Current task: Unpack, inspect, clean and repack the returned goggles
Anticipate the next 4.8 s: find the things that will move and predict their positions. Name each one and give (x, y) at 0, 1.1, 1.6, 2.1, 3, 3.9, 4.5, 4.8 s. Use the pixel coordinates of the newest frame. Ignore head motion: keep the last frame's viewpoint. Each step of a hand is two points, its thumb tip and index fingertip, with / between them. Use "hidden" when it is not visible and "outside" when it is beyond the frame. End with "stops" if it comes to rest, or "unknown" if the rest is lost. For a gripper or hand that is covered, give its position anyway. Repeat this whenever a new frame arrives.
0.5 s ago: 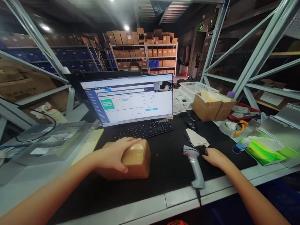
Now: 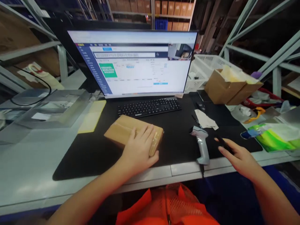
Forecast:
brown cardboard shipping box: (133, 133) (131, 134) (123, 146) (133, 142) (149, 136) (151, 138) (149, 133) (148, 134)
black utility knife: hidden (159, 152) (188, 129) (204, 134) (184, 145) (162, 139) (147, 135) (145, 136)
left hand: (155, 150)/(155, 132) (148, 155)/(148, 132) (126, 168)/(126, 148) unknown

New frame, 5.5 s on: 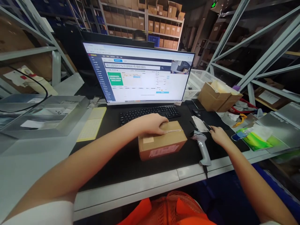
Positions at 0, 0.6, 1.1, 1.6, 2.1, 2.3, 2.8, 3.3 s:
brown cardboard shipping box: (162, 141) (158, 138) (160, 140) (161, 137) (156, 132) (175, 125) (161, 135) (179, 111)
left hand: (165, 132)/(168, 124) (162, 116)/(165, 118) (162, 137)/(167, 137) (126, 150)/(124, 138) (147, 145)/(135, 125) (162, 151)/(156, 131) (141, 132)/(150, 128) (142, 133)/(146, 131)
right hand: (209, 127)/(205, 126) (174, 139)/(175, 133) (188, 150)/(179, 149) (201, 138)/(192, 135) (195, 151)/(191, 138) (193, 145)/(184, 126) (173, 142)/(166, 109) (215, 113)/(212, 86)

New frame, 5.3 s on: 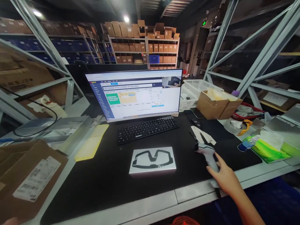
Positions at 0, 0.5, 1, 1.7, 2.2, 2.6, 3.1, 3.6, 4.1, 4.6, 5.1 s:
grey barcode scanner: (210, 160) (235, 149) stops
silver box sleeve with goggles print: (152, 161) (153, 159) (153, 159) (145, 157) (138, 156) (131, 150) (139, 159) (145, 156) (136, 159) (77, 158) (75, 164)
silver inner box tray: hidden hidden hidden hidden (168, 154) (166, 146) (171, 148) (178, 144) (166, 157) (160, 161) (162, 157)
right hand: (209, 164)/(215, 153) (228, 149)/(235, 146) (175, 162)/(170, 149) (164, 149)/(165, 157) (167, 150)/(174, 157) (171, 143)/(172, 148) (178, 140)/(177, 146) (184, 143)/(178, 129) (163, 180)/(156, 148) (169, 172)/(160, 150) (169, 163)/(164, 150)

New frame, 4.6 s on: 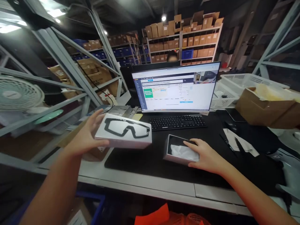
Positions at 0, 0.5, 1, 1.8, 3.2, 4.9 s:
silver box sleeve with goggles print: (126, 131) (123, 136) (128, 136) (125, 136) stops
white tissue wrapping paper: (183, 153) (183, 153) (183, 153) (199, 152) (155, 129) hidden
left hand: (112, 140)/(104, 110) (124, 138)/(124, 128) (129, 140)/(124, 137) (200, 148)/(201, 152) (176, 139)/(177, 129) unknown
right hand: (190, 165)/(184, 143) (191, 157)/(187, 145) (193, 154)/(191, 144) (202, 140)/(196, 137) (201, 142)/(193, 143) (201, 149)/(193, 143)

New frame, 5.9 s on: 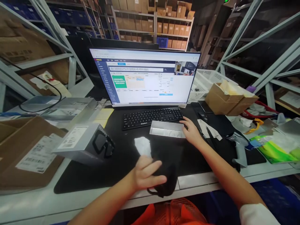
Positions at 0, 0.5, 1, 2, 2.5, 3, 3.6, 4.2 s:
black zippered goggles case: (164, 169) (161, 160) (168, 160) (175, 156) (168, 156) (166, 160) (166, 156) (148, 164)
white tissue wrapping paper: (143, 147) (134, 145) stops
left hand: (157, 179)/(159, 173) (146, 176)/(155, 154) (164, 175)/(163, 149) (168, 159)/(167, 143) (166, 156)/(165, 150) (163, 155)/(162, 149) (145, 143)/(145, 150) (148, 158)/(152, 151)
right hand: (183, 128)/(179, 124) (173, 162)/(170, 148) (179, 162)/(172, 150) (180, 153)/(185, 160) (172, 159)/(172, 159) (170, 159)/(173, 161) (180, 164)/(183, 170) (149, 155)/(149, 154)

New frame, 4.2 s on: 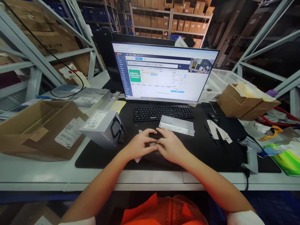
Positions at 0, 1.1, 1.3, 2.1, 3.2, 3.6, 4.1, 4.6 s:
black zippered goggles case: (156, 153) (163, 150) (164, 149) (171, 148) (171, 148) (171, 148) (171, 148) (194, 138)
white tissue wrapping paper: (140, 144) (140, 144) (140, 144) (172, 137) (167, 145) (158, 132) (167, 130) (186, 114)
grey cloth pouch with goggles: hidden (227, 125) (226, 124) (213, 124) (210, 124) (209, 124) (208, 124) (214, 130)
left hand: (157, 148)/(160, 142) (155, 148)/(157, 143) (153, 144)/(155, 144) (169, 138)/(174, 135) (166, 142)/(165, 147) (155, 136)/(156, 133) (158, 152)/(151, 151) (175, 140)/(168, 140)
right hand: (157, 145)/(157, 145) (230, 122)/(227, 118) (232, 122)/(228, 119) (224, 120)/(221, 122) (222, 120)/(217, 124) (221, 120)/(215, 125) (219, 120)/(214, 125) (223, 124)/(218, 123)

